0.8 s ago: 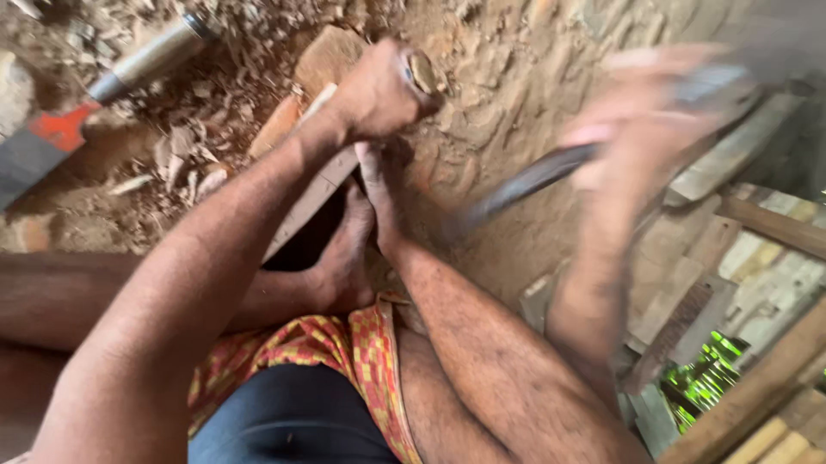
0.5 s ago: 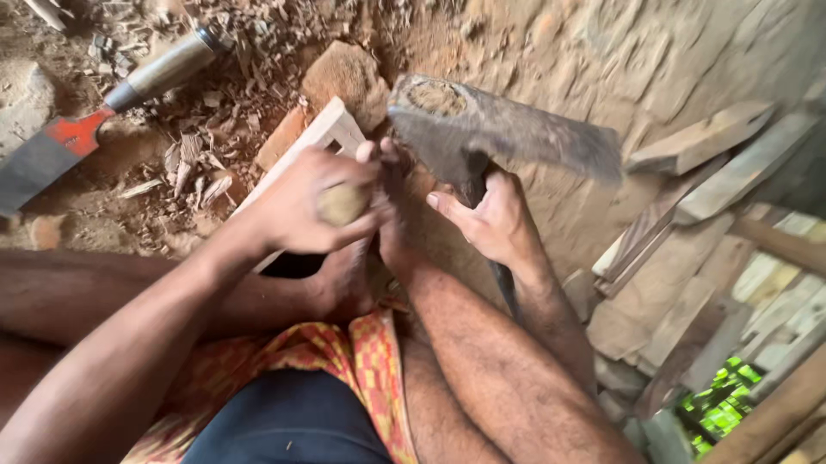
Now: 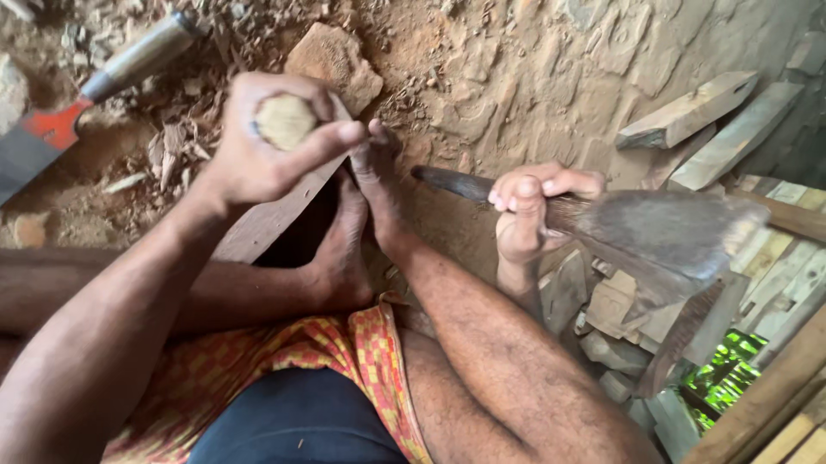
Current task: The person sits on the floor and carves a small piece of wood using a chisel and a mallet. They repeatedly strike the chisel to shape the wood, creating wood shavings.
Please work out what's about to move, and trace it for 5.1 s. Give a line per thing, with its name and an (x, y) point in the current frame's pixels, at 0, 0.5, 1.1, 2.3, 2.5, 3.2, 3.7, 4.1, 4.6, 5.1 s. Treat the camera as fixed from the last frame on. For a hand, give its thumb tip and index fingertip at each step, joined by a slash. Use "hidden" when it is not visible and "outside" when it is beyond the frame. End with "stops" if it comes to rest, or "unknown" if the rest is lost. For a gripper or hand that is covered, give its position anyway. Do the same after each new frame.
narrow chisel with wooden handle: (287, 121) (333, 150) (308, 131) (263, 228) (287, 127) (313, 153) (334, 141) (349, 132) (376, 62) (279, 190)
steel adze with dark handle: (600, 219) (559, 226) (636, 201) (472, 193) (471, 214) (517, 282) (401, 171) (594, 197) (529, 185) (552, 177)
left hand: (362, 126)/(340, 140) (377, 165)/(351, 163) (349, 154)/(342, 148) (285, 222)/(279, 229) (281, 238)/(255, 221) (358, 180)/(338, 171) (350, 166)/(361, 145) (375, 153)/(386, 137) (416, 65)/(403, 65) (312, 186)/(310, 167)
right hand: (525, 185)/(550, 187) (487, 193)/(518, 187) (481, 198)/(491, 182) (325, 132)/(331, 112) (322, 126)/(328, 105) (323, 154)/(329, 126) (398, 196)/(393, 164) (511, 179)/(487, 168) (443, 150)/(459, 147) (462, 135)/(490, 138)

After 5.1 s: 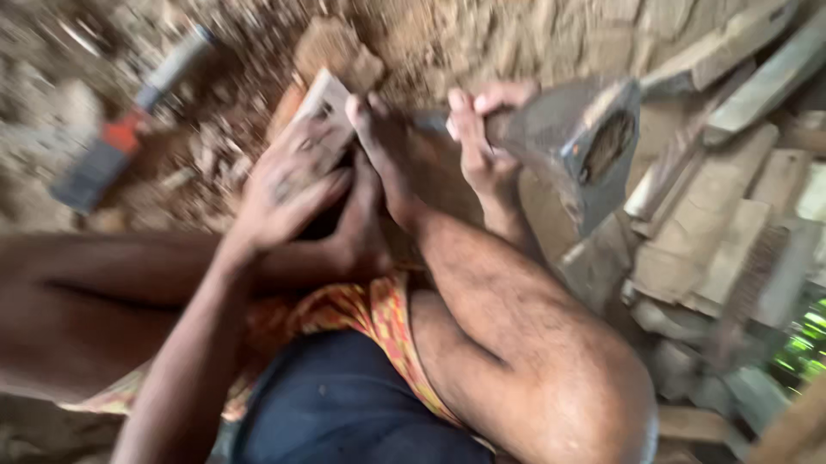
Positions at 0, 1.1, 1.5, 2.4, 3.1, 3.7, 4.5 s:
narrow chisel with wooden handle: (297, 178) (299, 80) (323, 132) (307, 177) (301, 125) (301, 129) (204, 126)
steel adze with dark handle: (549, 133) (561, 194) (556, 201) (396, 162) (480, 208) (473, 199) (514, 150)
left hand: (325, 171)/(322, 155) (338, 120)/(310, 63) (368, 157)/(347, 147) (340, 162)/(347, 143) (342, 127)/(331, 135) (334, 142)/(323, 137) (296, 70)/(275, 40)
right hand: (457, 107)/(483, 105) (485, 155)/(516, 150) (485, 157)/(513, 151) (337, 147)/(355, 121) (340, 151)/(353, 117) (350, 166)/(361, 122) (484, 152)/(498, 136)

